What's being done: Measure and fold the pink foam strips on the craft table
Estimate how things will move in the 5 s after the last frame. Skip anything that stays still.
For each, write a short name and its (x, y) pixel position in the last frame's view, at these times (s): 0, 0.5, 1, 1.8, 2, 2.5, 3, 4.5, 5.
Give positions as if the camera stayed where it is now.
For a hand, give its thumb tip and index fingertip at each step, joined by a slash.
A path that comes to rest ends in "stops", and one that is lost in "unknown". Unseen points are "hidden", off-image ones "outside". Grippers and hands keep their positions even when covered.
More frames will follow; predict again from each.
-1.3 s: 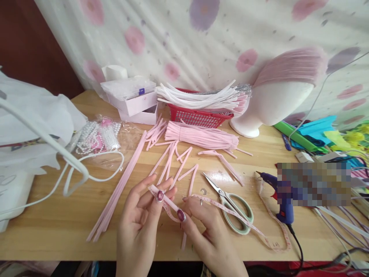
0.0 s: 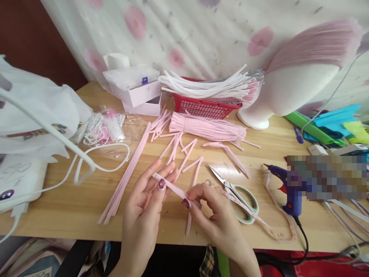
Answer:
pink fuzzy strip: (183, 195) (184, 197) (183, 197) (185, 196) (186, 194) (188, 199) (189, 198) (191, 196) (199, 195)
left hand: (163, 178)/(160, 162) (161, 178)/(159, 164) (159, 177)/(156, 163) (160, 173)/(155, 162) (161, 172)/(154, 161) (165, 170)/(156, 157) (166, 168)/(157, 156) (168, 170)/(159, 158) (181, 190)/(197, 185)
right hand: (189, 201)/(189, 207) (187, 202)/(187, 198) (182, 209)/(179, 201) (183, 203)/(177, 198) (186, 197)/(176, 199) (188, 197)/(181, 208) (188, 198)/(182, 209) (192, 197)/(192, 208) (198, 194)/(193, 200)

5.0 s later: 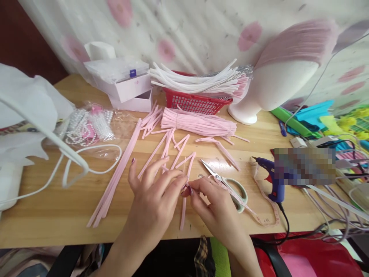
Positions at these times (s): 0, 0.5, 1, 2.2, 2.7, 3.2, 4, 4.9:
pink fuzzy strip: (191, 190) (191, 188) (188, 186) (167, 186) (161, 203) (169, 189) (177, 189) (177, 189)
pink measuring tape: (254, 215) (254, 216) (255, 216) (255, 172) (255, 172) (255, 172) (255, 172) (232, 169)
pink fuzzy strip: hidden hidden hidden hidden hidden hidden (116, 170) (140, 189)
left hand: (174, 186)/(189, 180) (179, 186)/(190, 186) (178, 187)/(182, 193) (151, 172)/(162, 174) (153, 174)/(164, 194) (146, 158)/(148, 162) (128, 164)/(129, 166) (154, 193)/(154, 197)
right hand: (191, 189)/(186, 195) (194, 188)/(190, 194) (192, 188)/(185, 187) (173, 204)/(166, 216) (159, 210)/(158, 206) (175, 194)/(176, 216) (207, 179)/(203, 173) (226, 144)/(225, 146)

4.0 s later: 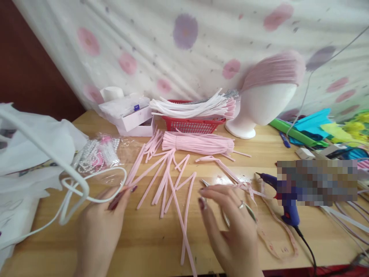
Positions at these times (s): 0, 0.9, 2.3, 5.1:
pink measuring tape: (251, 192) (234, 189) (257, 180) (244, 234)
pink fuzzy strip: (120, 196) (141, 215) (212, 175) (195, 149)
left hand: (131, 189)/(131, 192) (155, 220)/(156, 224) (183, 229)/(187, 202) unknown
right hand: (203, 202)/(199, 196) (225, 162)/(224, 164) (223, 177)/(218, 175) (204, 159)/(206, 171)

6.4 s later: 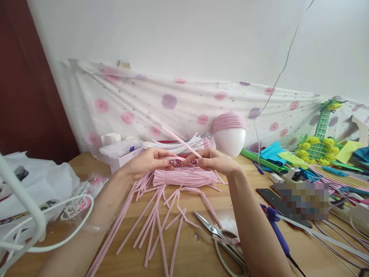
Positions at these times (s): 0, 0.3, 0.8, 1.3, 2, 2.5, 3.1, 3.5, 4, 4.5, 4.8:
pink fuzzy strip: (187, 146) (184, 146) (189, 167) (185, 169) (182, 168) (181, 167) (187, 172) (188, 173) (191, 175) stops
left hand: (177, 163)/(181, 159) (174, 163)/(177, 160) (171, 166)/(173, 168) (176, 169)/(180, 167) (169, 173)/(177, 166) (167, 165)/(174, 158) (170, 166)/(175, 149) (171, 165)/(175, 147) (171, 161)/(174, 144) (164, 153)/(164, 138) (162, 149)/(162, 137)
right hand: (193, 164)/(184, 168) (187, 157)/(185, 169) (184, 166)/(193, 178) (184, 168)/(188, 173) (182, 170)/(188, 174) (183, 170)/(188, 174) (181, 170)/(185, 180) (182, 172)/(185, 181) (182, 155)/(186, 176) (185, 172)/(177, 173) (186, 171)/(173, 169)

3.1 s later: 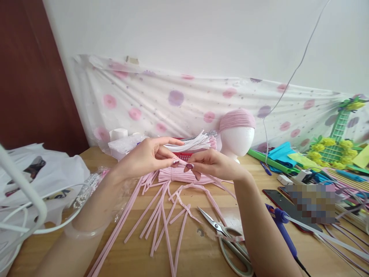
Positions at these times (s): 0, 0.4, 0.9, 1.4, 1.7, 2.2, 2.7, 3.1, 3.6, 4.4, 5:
pink fuzzy strip: (195, 168) (196, 170) (199, 171) (200, 173) (201, 174) (199, 169) (193, 163) (192, 163) (192, 162) (194, 159) (193, 159)
left hand: (178, 161)/(183, 146) (179, 161)/(183, 143) (180, 157)/(182, 140) (172, 149)/(172, 134) (171, 145)/(170, 133) (168, 143)/(166, 133) (168, 145)/(166, 135) (168, 147)/(166, 136) (167, 148)/(166, 137) (172, 151)/(171, 138) (172, 150)/(170, 138)
right hand: (188, 166)/(192, 176) (189, 168)/(192, 177) (191, 152)/(193, 172) (192, 168)/(184, 169) (194, 168)/(181, 165) (190, 163)/(181, 166) (189, 164)/(180, 166) (189, 164)/(183, 168) (190, 164)/(186, 168) (195, 163)/(190, 167) (194, 162)/(189, 168)

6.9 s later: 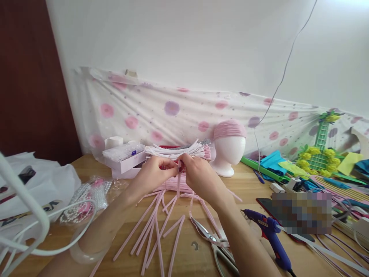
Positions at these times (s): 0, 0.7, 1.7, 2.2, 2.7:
pink fuzzy strip: (180, 169) (175, 161) (175, 176) (181, 173) (181, 165)
left hand: (179, 169)/(178, 176) (173, 163)/(170, 168) (167, 158)/(166, 155) (149, 178)/(148, 175) (149, 178)/(148, 174)
right hand: (192, 171)/(181, 167) (175, 159)/(177, 168) (169, 168)/(178, 176) (183, 172)/(189, 183) (184, 165)/(189, 178)

